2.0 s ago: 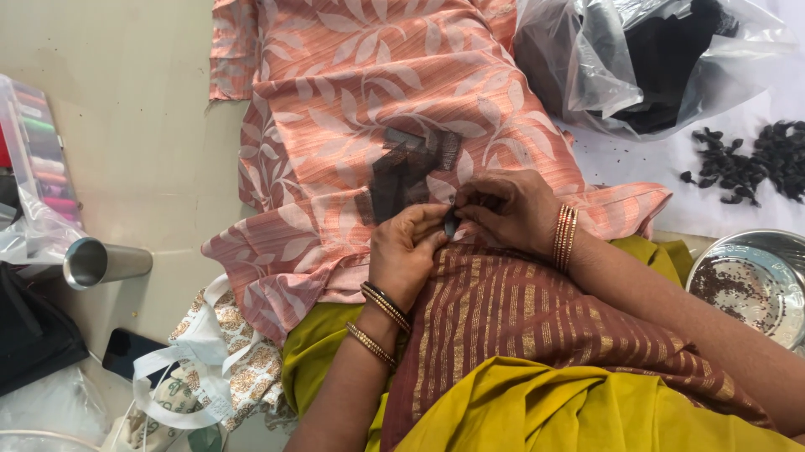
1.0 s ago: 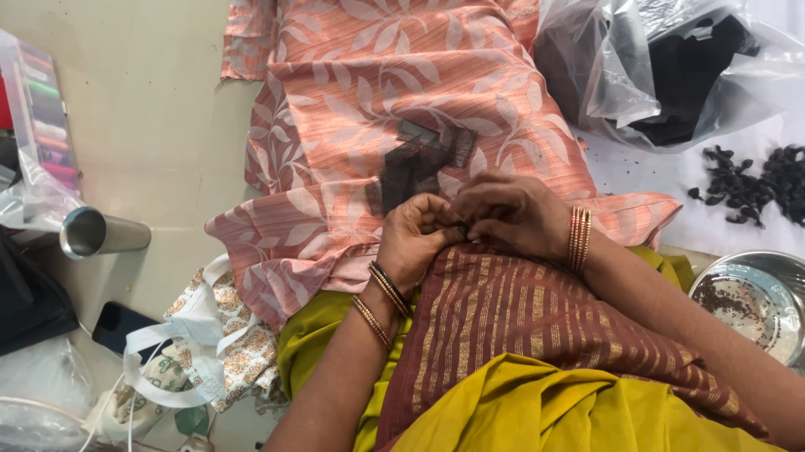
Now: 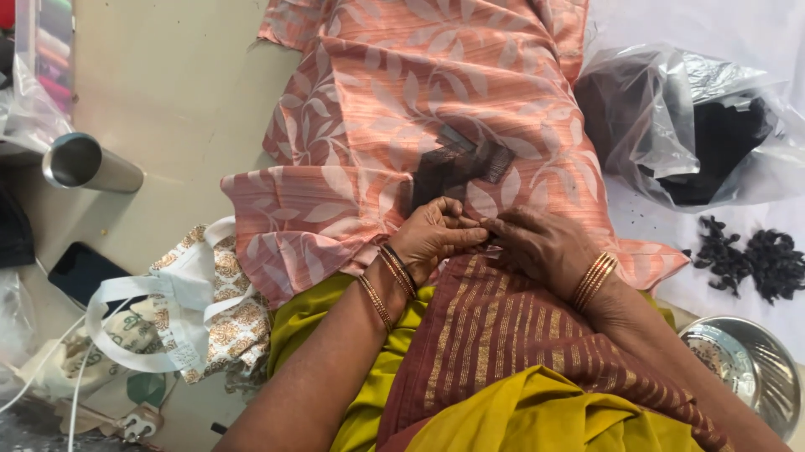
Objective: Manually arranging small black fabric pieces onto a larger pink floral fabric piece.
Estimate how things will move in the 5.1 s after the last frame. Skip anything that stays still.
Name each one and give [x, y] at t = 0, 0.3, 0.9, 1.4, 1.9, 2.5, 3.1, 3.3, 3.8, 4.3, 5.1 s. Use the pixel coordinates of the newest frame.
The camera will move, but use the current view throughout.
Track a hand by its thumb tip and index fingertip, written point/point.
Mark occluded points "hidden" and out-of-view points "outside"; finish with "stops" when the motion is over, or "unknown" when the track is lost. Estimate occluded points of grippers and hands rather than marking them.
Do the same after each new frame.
small twisted black fabric piece: [489, 235] [491, 232] [504, 230] [497, 227] [506, 233] [506, 230] [505, 228] [503, 228] hidden hidden [509, 239]
left hand: [475, 228]/[462, 212] [483, 232]/[460, 207] [490, 232]/[466, 205] [481, 228]/[462, 211] [495, 231]/[471, 204] [484, 226]/[477, 212] [491, 224]/[473, 209] [489, 224]/[479, 213] [495, 233]/[476, 208] [495, 228]/[473, 212] [506, 243]/[495, 211]
right hand: [509, 253]/[490, 223] [503, 252]/[494, 227] [526, 222]/[523, 241] [518, 248]/[510, 223] [526, 229]/[521, 248] [517, 269]/[489, 226] [525, 230]/[546, 193] [527, 247]/[512, 208] [512, 246]/[507, 241] [519, 236]/[526, 222] [516, 242]/[515, 264]

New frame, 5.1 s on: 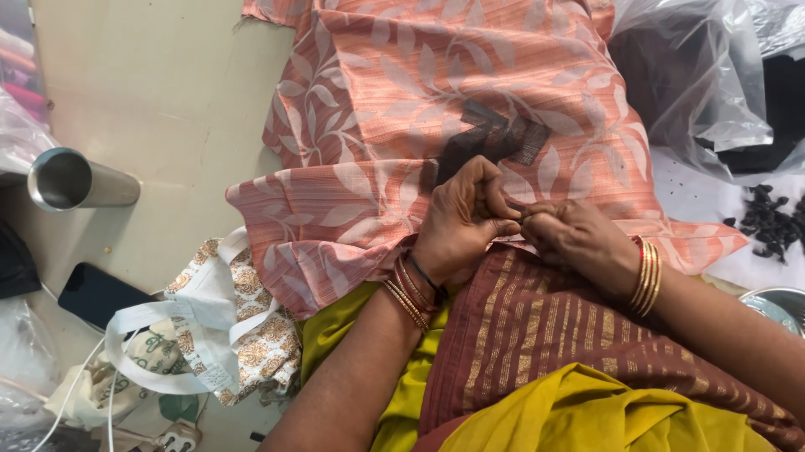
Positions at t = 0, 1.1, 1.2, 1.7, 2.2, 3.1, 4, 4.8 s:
small twisted black fabric piece: [522, 218] [788, 208] hidden hidden hidden hidden hidden hidden
sheer black fabric square: hidden [517, 225] [517, 225] [517, 225] [517, 225] [517, 225] [517, 225] [542, 211]
left hand: [519, 224]/[505, 190] [489, 210]/[483, 197] [494, 238]/[485, 225] [513, 287]/[496, 271] [510, 299]/[484, 290] [449, 262]/[454, 245] [444, 279]/[470, 269] [468, 299]/[492, 282]
right hand: [529, 220]/[529, 244] [775, 211]/[764, 223] [787, 209]/[781, 221] [686, 179]/[672, 165] [523, 229]/[490, 205] [555, 275]/[533, 260] [505, 222]/[490, 186] [498, 204]/[494, 199]

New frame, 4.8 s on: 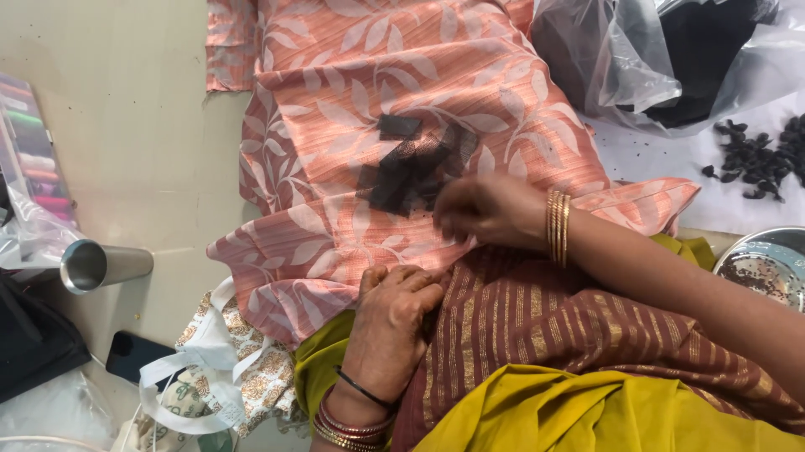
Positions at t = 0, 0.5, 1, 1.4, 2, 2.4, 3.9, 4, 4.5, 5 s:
clear plastic bag of black fabric: [648, 56] [648, 56] [648, 56] [648, 56] [648, 56] [653, 40] [666, 36] stops
left hand: [424, 313]/[443, 293] [415, 321]/[433, 304] [412, 324]/[434, 308] [412, 314]/[429, 303] [426, 310]/[425, 304] [421, 315]/[424, 308] [431, 312]/[433, 302] stops
right hand: [449, 213]/[446, 208] [458, 226]/[418, 214] [656, 215]/[660, 187] [646, 231]/[631, 194] [585, 200]/[595, 164] [578, 208]/[583, 171] [591, 212]/[587, 167] [587, 209]/[588, 159] [631, 200]/[661, 168] [595, 199]/[597, 165]

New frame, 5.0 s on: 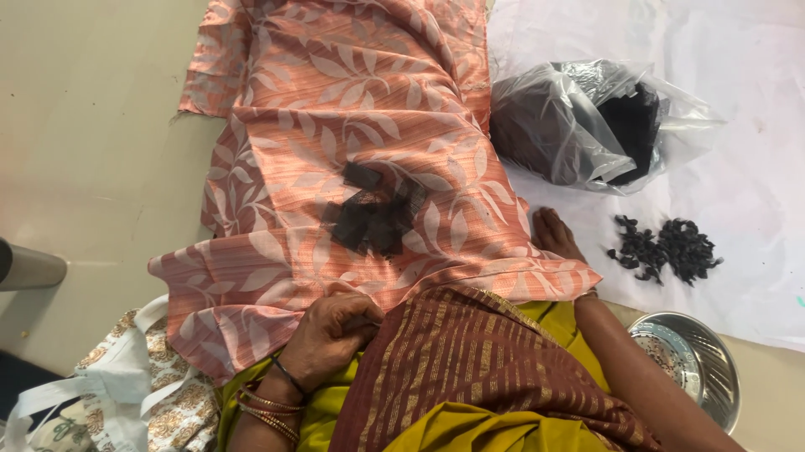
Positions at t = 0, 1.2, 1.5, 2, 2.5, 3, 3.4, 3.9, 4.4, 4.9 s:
right hand: [530, 250]/[533, 221] [556, 261]/[547, 238] [552, 249]/[558, 230] [540, 250]/[556, 242] [555, 193]/[554, 187] [440, 214]/[437, 189] [592, 235]/[585, 225] [548, 273]/[543, 237] [559, 267]/[556, 231] [562, 274]/[569, 241]

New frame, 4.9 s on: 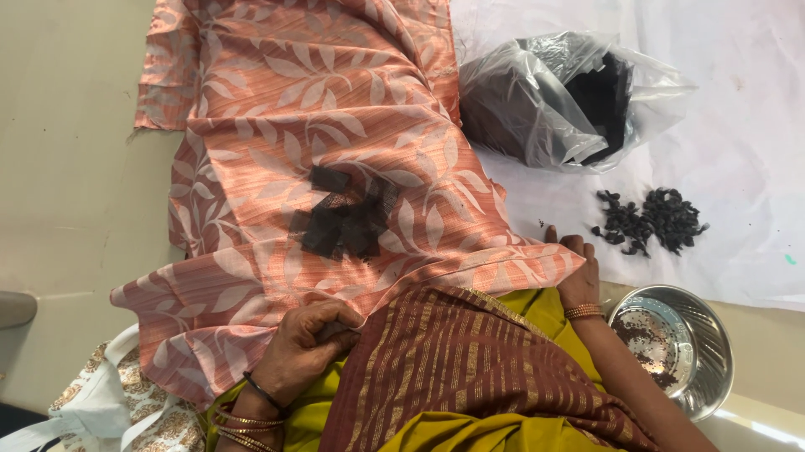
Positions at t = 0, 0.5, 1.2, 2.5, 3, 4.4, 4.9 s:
sheer black fabric square: hidden hidden hidden hidden hidden [368, 246] [341, 271]
left hand: [359, 342]/[359, 335] [359, 342]/[361, 334] [355, 344]/[361, 337] [347, 358]/[367, 340] [362, 337]/[366, 335] [360, 274]/[355, 243] [353, 272]/[353, 268]
right hand: [546, 261]/[550, 227] [552, 247]/[558, 223] [547, 226]/[547, 226] [434, 230]/[423, 192] [673, 253]/[671, 245] [390, 245]/[390, 218] [597, 237]/[593, 224]

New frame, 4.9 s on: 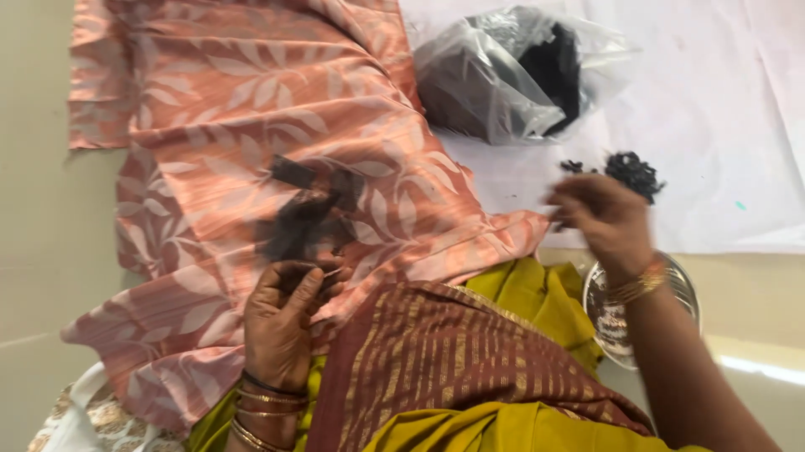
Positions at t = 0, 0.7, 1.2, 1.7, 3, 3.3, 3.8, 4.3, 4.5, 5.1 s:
sheer black fabric square: [302, 274] [314, 272] [317, 263] [337, 247] [344, 248] [345, 248] [353, 245] [355, 246] [354, 249] [343, 250]
left hand: [315, 273]/[315, 268] [331, 270]/[332, 265] [325, 264]/[328, 251] [349, 264]/[347, 230] [364, 261]/[365, 235] [362, 262]/[367, 231] [362, 259]/[367, 229] [362, 264]/[369, 237] [360, 268]/[368, 239] [350, 271]/[356, 235]
right hand: [560, 203]/[554, 190] [589, 301]/[604, 282] [589, 299]/[579, 287] [635, 252]/[628, 246] [361, 241]/[340, 237] [357, 242]/[340, 237] [362, 230]/[339, 226] [443, 192]/[432, 188] [623, 203]/[609, 200] [493, 219]/[485, 211]

